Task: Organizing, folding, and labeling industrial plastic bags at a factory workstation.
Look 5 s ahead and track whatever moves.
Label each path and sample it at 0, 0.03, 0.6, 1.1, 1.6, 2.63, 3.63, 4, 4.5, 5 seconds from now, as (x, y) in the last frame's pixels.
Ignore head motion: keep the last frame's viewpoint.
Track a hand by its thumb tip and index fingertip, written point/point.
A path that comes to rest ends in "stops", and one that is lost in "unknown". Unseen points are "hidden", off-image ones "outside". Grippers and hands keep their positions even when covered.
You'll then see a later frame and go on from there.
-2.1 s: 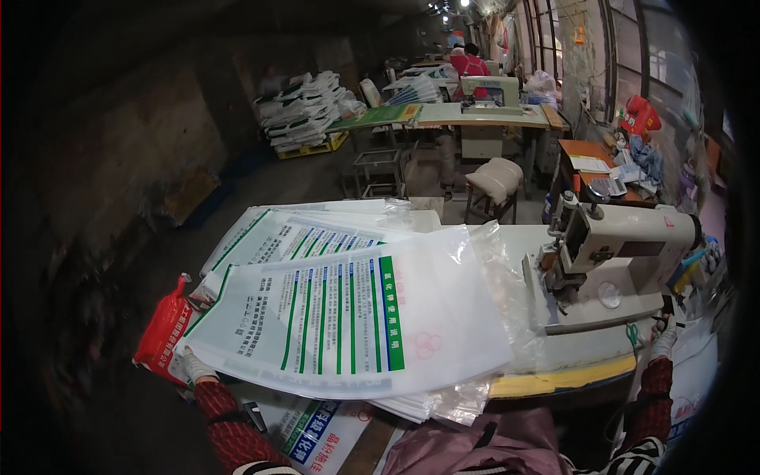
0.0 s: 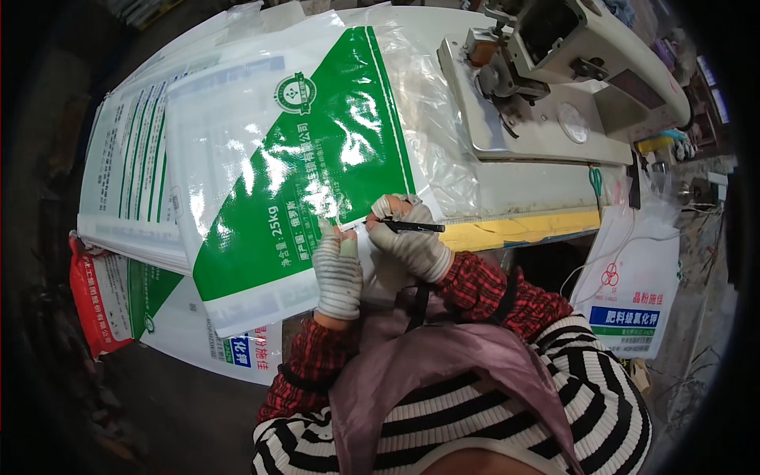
green and white printed plastic bag: (291, 178) (291, 178) (292, 179) (298, 169) (303, 161) (220, 148) (215, 126) (226, 115) (196, 143) (239, 122)
black pen: (410, 226) (409, 225) (407, 231) (417, 215) (610, 170) (611, 165) hidden hidden hidden hidden
stack of white bags with clear liners: (273, 148) (273, 148) (273, 148) (273, 148) (273, 148) (273, 148) (243, 133) (251, 128) (226, 149) (265, 134)
left hand: (351, 232)/(349, 237) (350, 232)/(350, 238) (352, 235)/(353, 241) (354, 231)/(358, 234) (323, 291)/(307, 265) (125, 266)/(140, 259) (192, 234)/(185, 237) (330, 163)/(314, 147) (271, 112)/(271, 123) (298, 139)/(297, 174)
right hand: (377, 229)/(371, 227) (377, 229)/(370, 227) (370, 229)/(379, 227) (382, 232)/(382, 228) (598, 155)/(588, 167) (570, 155)/(570, 150) (397, 147)/(398, 162) (372, 156)/(375, 161) (413, 157)/(425, 168) (443, 208)/(450, 194)

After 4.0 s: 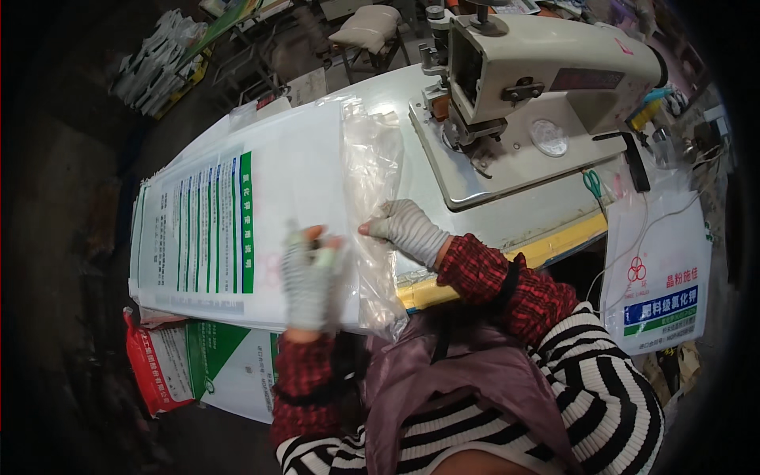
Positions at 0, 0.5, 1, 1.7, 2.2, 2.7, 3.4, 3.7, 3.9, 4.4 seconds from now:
green and white printed plastic bag: (243, 217) (227, 238) (259, 216) (269, 206) stops
stack of white bags with clear liners: (267, 222) (255, 237) (283, 220) (292, 206) stops
white plastic tying string: hidden hidden hidden hidden (558, 354) (561, 359) (630, 386) (648, 433) (644, 403) (506, 461)
left hand: (333, 242)/(320, 230) (279, 208)/(282, 216) (302, 229)/(308, 255) (388, 223)/(382, 224) (362, 229)/(353, 222) (346, 265)/(333, 254) (474, 303)/(474, 289) (546, 352)/(555, 322) (613, 391)/(636, 343) (278, 413)/(287, 383)
right hand: (366, 229)/(372, 231) (402, 221)/(419, 226) (444, 257)/(447, 244) (554, 368)/(552, 371) (573, 348)/(574, 347) (575, 331)/(576, 324) (662, 358)/(649, 367) unknown

